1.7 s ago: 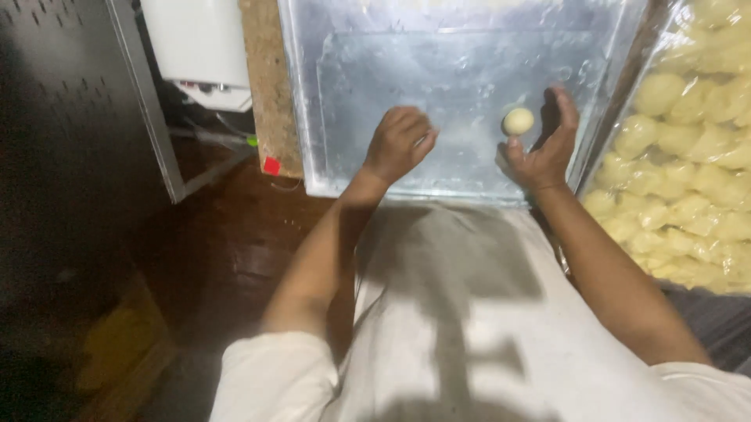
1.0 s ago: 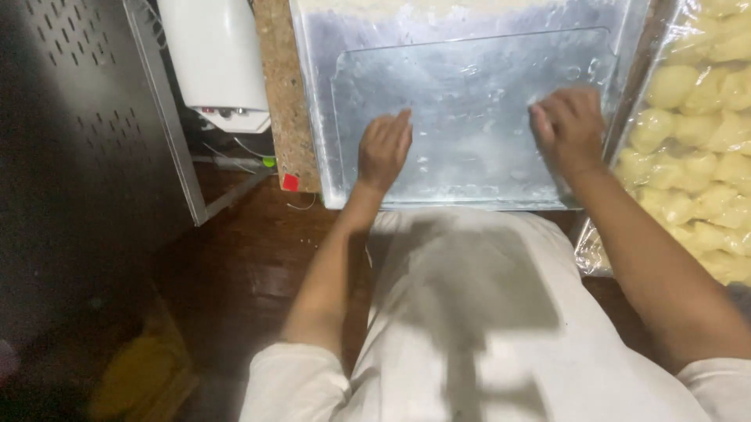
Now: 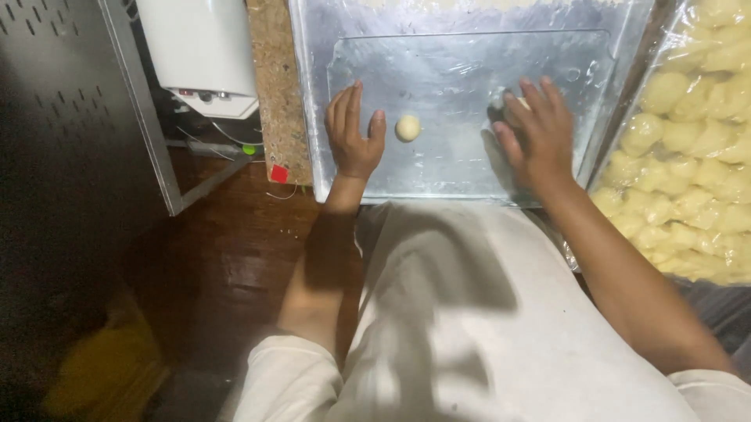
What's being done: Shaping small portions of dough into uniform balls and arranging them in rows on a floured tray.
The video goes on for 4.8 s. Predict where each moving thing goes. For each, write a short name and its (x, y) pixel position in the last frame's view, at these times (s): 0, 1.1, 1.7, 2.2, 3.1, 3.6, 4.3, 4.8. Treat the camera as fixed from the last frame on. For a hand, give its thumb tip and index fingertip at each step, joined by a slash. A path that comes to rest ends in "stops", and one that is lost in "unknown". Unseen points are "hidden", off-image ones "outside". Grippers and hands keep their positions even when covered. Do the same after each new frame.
pale yellow dough ball: (522, 105) (511, 21) outside hidden hidden outside stops
pale yellow dough ball: (407, 128) (407, 128) (407, 128) (407, 128) (455, 110) (476, 51) outside outside
left hand: (381, 112)/(361, 84) (383, 109)/(360, 82) (376, 109)/(358, 84) (363, 109)/(356, 82) (370, 111)/(356, 83) (374, 109)/(358, 83) stops
right hand: (499, 127)/(510, 100) (505, 32)/outside outside (398, 99)/(391, 63) (450, 132)/(458, 99) (460, 65)/(469, 24) outside outside

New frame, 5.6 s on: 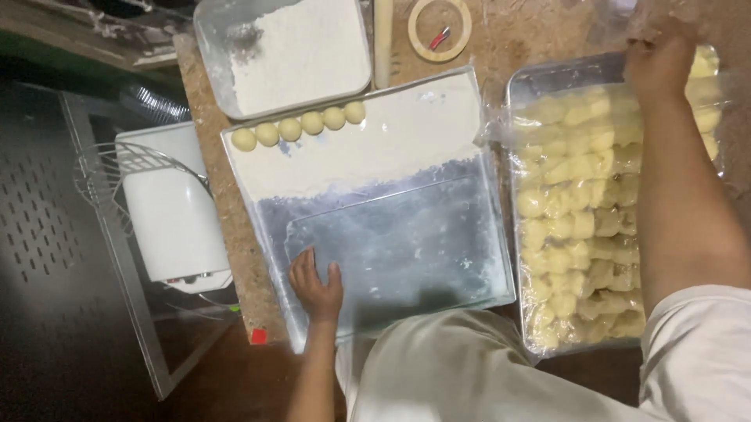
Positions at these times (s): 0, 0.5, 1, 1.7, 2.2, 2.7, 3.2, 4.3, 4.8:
small yellow dough portion: hidden (670, 60) (726, 4) (393, 259) (387, 252) (380, 263) (375, 280) hidden (340, 254)
small yellow dough portion: hidden hidden hidden hidden (702, 57) (698, 60) (422, 249) (429, 230) (430, 233)
left hand: (330, 262)/(312, 251) (334, 258)/(315, 246) (336, 254)/(316, 240) (390, 224)/(398, 239) (400, 257)/(387, 238) (395, 263)/(374, 244) (355, 262)/(363, 244) (358, 249)/(349, 226) (353, 268)/(354, 253)
right hand: (643, 43)/(641, 28) (658, 70)/(682, 64) (718, 43)/(716, 65) (672, 41)/(677, 32) (677, 64)/(715, 27) (634, 142)/(634, 111) (395, 308)/(385, 270) (418, 240)/(417, 230) (423, 251)/(417, 247)

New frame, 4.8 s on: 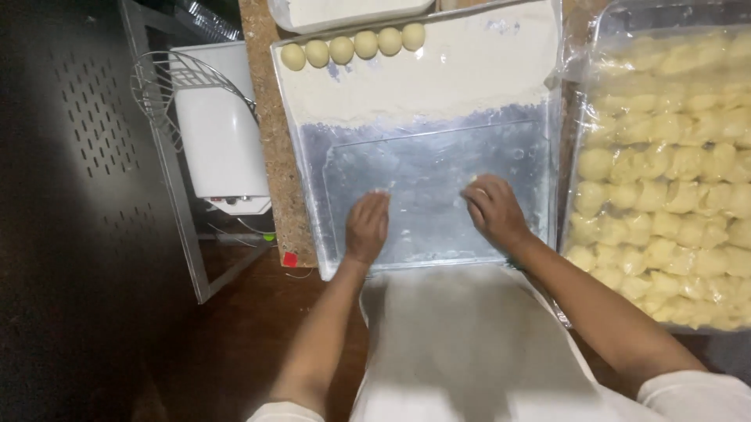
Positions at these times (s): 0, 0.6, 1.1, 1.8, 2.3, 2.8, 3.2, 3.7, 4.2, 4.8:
small yellow dough portion: (476, 182) hidden hidden hidden hidden (477, 199) (477, 195) hidden hidden hidden
left hand: (390, 208)/(393, 192) (420, 191)/(416, 160) (398, 192)/(399, 176) (415, 190)/(418, 178) (394, 190)/(391, 167) (397, 216)/(402, 205) (406, 217)/(406, 213) (415, 198)/(412, 197) (395, 216)/(390, 215) (402, 188)/(397, 187)
right hand: (466, 201)/(460, 195) (440, 186)/(431, 168) (453, 192)/(449, 184) (446, 191)/(444, 179) (469, 178)/(468, 167) (470, 202)/(469, 199) (464, 207)/(466, 201) (448, 197)/(454, 195) (475, 206)/(479, 203) (455, 191)/(459, 185)

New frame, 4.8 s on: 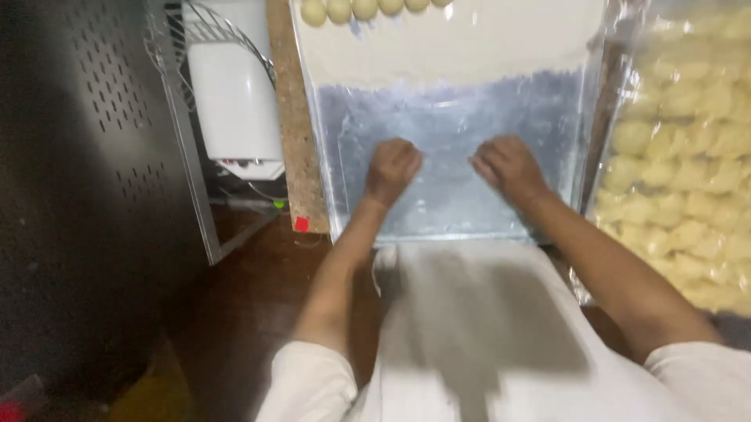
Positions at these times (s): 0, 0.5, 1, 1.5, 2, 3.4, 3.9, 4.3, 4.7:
left hand: (418, 160)/(412, 159) (410, 187)/(404, 186) (428, 176)/(425, 173) (418, 156)/(414, 153) (413, 182)/(407, 180) (360, 167)/(337, 146) (383, 180)/(365, 150) (383, 178)/(359, 148) (385, 177)/(359, 148)
right hand: (472, 166)/(477, 160) (480, 196)/(513, 151) (482, 162)/(491, 162) (472, 159)/(479, 156) (487, 176)/(494, 173) (489, 156)/(498, 157) (456, 172)/(460, 165) (460, 177)/(466, 159) (483, 174)/(489, 154)

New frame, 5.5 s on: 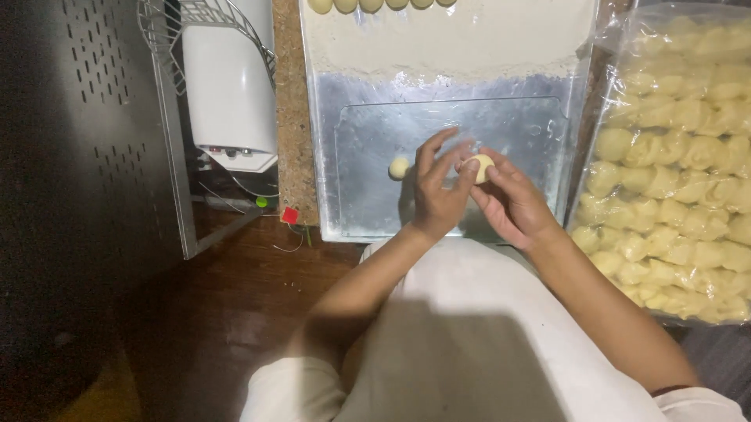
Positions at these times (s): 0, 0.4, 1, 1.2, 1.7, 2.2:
small yellow dough portion: (480, 168) (474, 158) (475, 138) (490, 47) outside outside
left hand: (477, 164)/(463, 142) (487, 194)/(478, 151) (366, 158)/(341, 136) (369, 157)/(343, 136) (363, 151)/(341, 130) (362, 155)/(343, 135)
right hand: (490, 170)/(480, 151) (491, 159)/(478, 144) (468, 149)/(469, 128) (485, 67)/(491, 31) (465, 11)/outside (392, 173)/(386, 160)

